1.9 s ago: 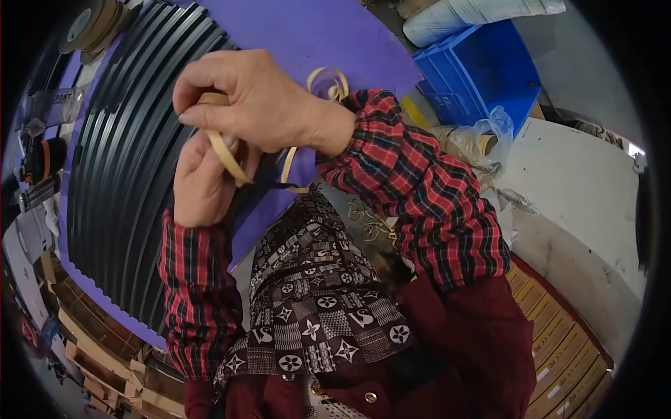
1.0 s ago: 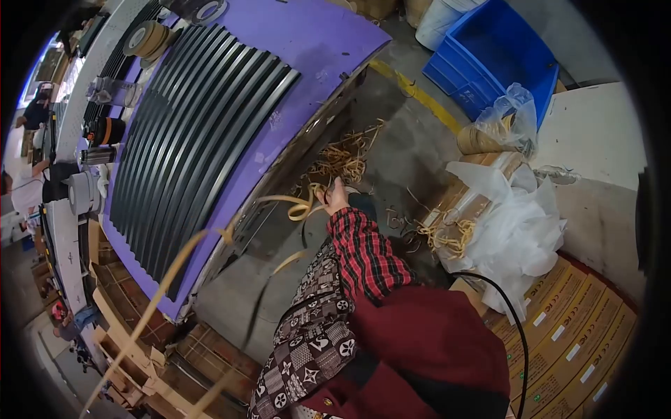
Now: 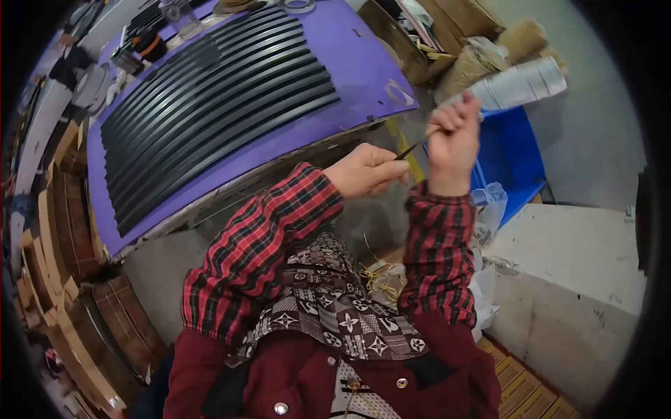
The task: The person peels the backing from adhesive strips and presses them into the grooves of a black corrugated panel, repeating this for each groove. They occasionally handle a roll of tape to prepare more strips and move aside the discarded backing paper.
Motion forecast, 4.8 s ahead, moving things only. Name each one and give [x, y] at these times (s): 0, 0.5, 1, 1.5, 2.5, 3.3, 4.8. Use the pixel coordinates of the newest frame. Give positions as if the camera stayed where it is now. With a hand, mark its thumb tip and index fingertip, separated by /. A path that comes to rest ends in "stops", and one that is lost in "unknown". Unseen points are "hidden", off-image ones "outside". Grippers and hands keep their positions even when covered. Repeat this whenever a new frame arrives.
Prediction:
black adhesive strip with tan backing: [409, 151] [348, 239] [280, 186] [274, 175] [245, 135] [128, 79] [123, 153]
left hand: [401, 169]/[396, 180] [185, 237]/[185, 243] [210, 213]/[210, 218] [213, 201]/[219, 201] [201, 211]/[207, 216] [118, 180]/[120, 179] [108, 180]/[108, 181]
right hand: [484, 104]/[464, 93] [487, 188]/[490, 195] [364, 159]/[365, 161] [358, 173]/[348, 150] [319, 45]/[315, 42] unknown

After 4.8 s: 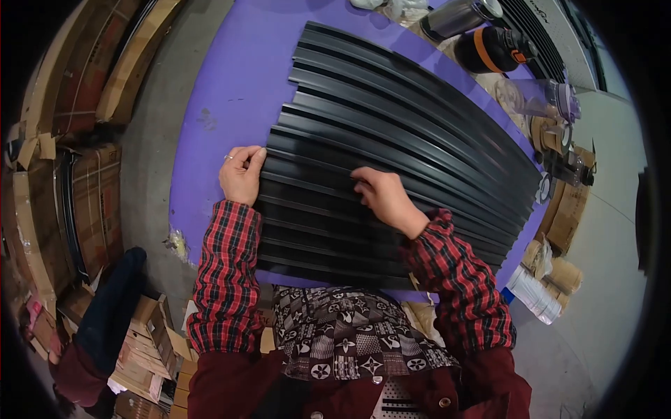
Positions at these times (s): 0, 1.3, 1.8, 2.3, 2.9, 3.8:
black adhesive strip with tan backing: [351, 175] [456, 215] [464, 242] [498, 242] [520, 279] [513, 271]
left hand: [263, 151]/[259, 150] [239, 150]/[238, 146] [240, 147]/[240, 144] [319, 162]/[310, 164] [516, 291]/[518, 280] [436, 200]/[433, 197]
right hand: [361, 184]/[354, 173] [461, 215]/[462, 218] [467, 219]/[465, 217] [528, 262]/[528, 257] [549, 299]/[556, 293] [517, 242]/[518, 242]

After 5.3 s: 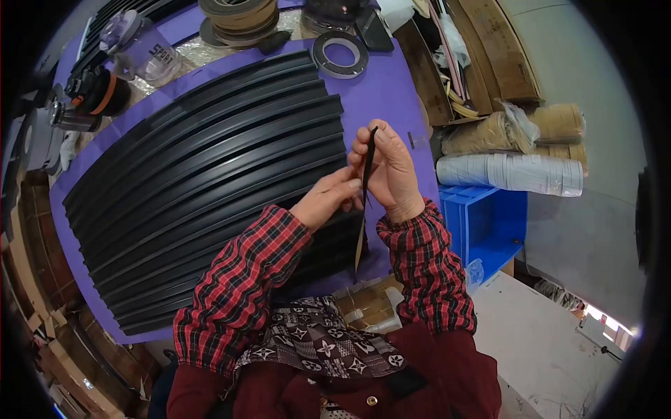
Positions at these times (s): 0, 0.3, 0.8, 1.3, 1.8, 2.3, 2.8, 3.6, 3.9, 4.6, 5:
black adhesive strip with tan backing: [366, 183] [356, 208] [403, 266] [342, 329] [74, 252] [85, 261] [92, 251] [141, 238] [129, 241] [242, 233] [187, 231]
left hand: [353, 180]/[365, 179] [354, 214]/[353, 205] [249, 210]/[248, 205] [231, 327]/[234, 311] [87, 264]/[86, 262] [84, 266]/[84, 263] [84, 262]/[86, 263] [87, 261]/[90, 261] unknown
right hand: [379, 131]/[372, 127] [421, 182]/[415, 171] [574, 311]/[575, 310] unknown

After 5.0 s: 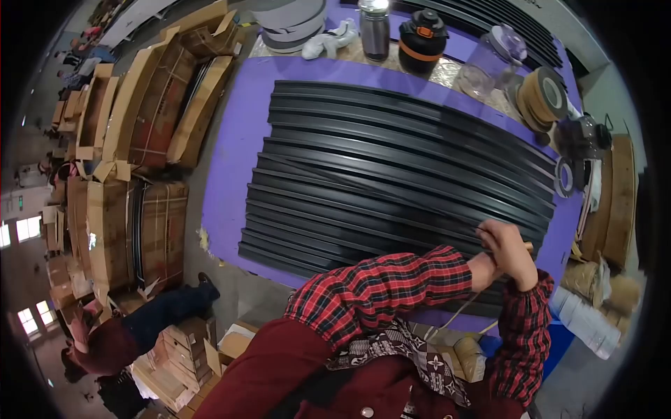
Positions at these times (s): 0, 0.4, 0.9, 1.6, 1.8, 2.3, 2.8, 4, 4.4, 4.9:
black adhesive strip with tan backing: [477, 233] [476, 197] [482, 248] [481, 256] [481, 245] [508, 252] [566, 283] [552, 265] [542, 270] [542, 269]
left hand: [497, 281]/[502, 268] [263, 161]/[259, 154] [252, 158]/[251, 153] [250, 158]/[249, 154] [248, 157]/[248, 154] [301, 159]/[300, 157] [550, 292]/[547, 271] [533, 253]/[536, 246] [474, 201]/[471, 198] [474, 202]/[471, 199]
right hand: [481, 235]/[481, 228] [481, 206]/[482, 206] [478, 204]/[480, 206] [478, 206]/[481, 207] [483, 209]/[487, 201] [569, 249]/[569, 245] [611, 326]/[613, 321] [554, 240]/[551, 238] [545, 234]/[546, 235] [544, 232]/[546, 233]

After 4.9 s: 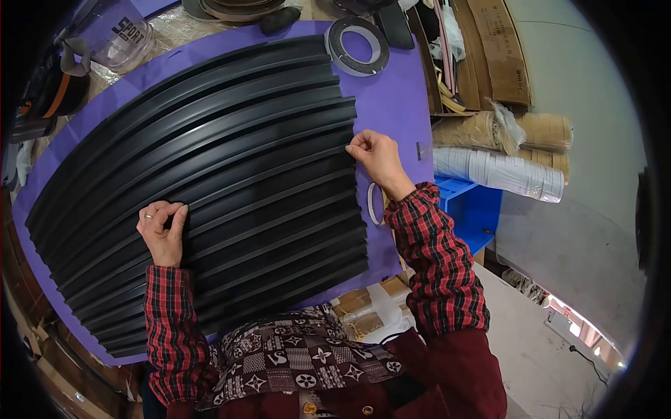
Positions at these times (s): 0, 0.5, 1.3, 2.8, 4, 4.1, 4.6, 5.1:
black adhesive strip with tan backing: [373, 203] [379, 203] [401, 153] [265, 327] [76, 306] [75, 304] [75, 301] [75, 288]
left hand: [185, 208]/[179, 208] [344, 149]/[343, 143] [373, 160]/[377, 132] [203, 289]/[199, 288] [50, 282]/[51, 278] [51, 281]/[52, 279] stops
right hand: [351, 147]/[356, 147] [358, 148]/[359, 145] [465, 138]/[456, 130] [486, 350]/[491, 344] [50, 281]/[50, 276] [51, 278]/[53, 276] [53, 274]/[51, 268] [64, 271]/[65, 267]

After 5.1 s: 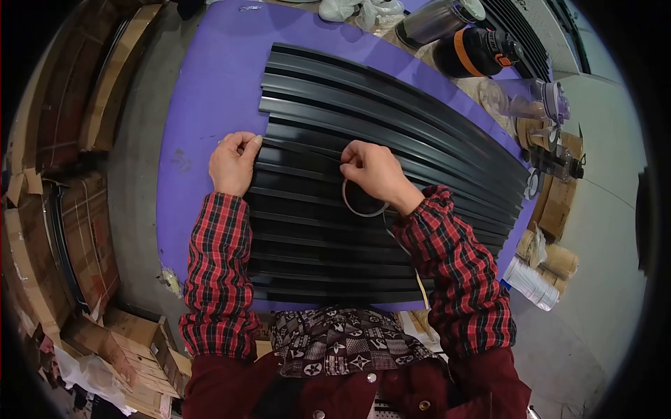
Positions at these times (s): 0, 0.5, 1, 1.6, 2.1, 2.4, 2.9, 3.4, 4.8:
black adhesive strip with tan backing: [362, 197] [364, 190] [364, 190] [394, 251] [463, 323] [427, 356] hidden hidden hidden
thin roll of black tape with tan backing: [551, 132] [551, 132] [551, 132] [551, 132] [551, 132] [551, 132] [551, 132] [552, 131] [564, 193]
left hand: [259, 138]/[254, 141] [258, 138]/[253, 141] [337, 156]/[340, 150] [324, 148]/[322, 143] [332, 134]/[322, 126] [422, 230]/[423, 225] [472, 284]/[473, 280] [552, 156]/[556, 152] [564, 218]/[570, 214]
right hand: [347, 165]/[349, 162] [349, 161]/[355, 165] [347, 159]/[354, 159] [337, 166]/[339, 161] [475, 336]/[476, 336] [452, 381]/[450, 382] [461, 310]/[464, 310] [488, 274]/[497, 275] [489, 274]/[497, 274]

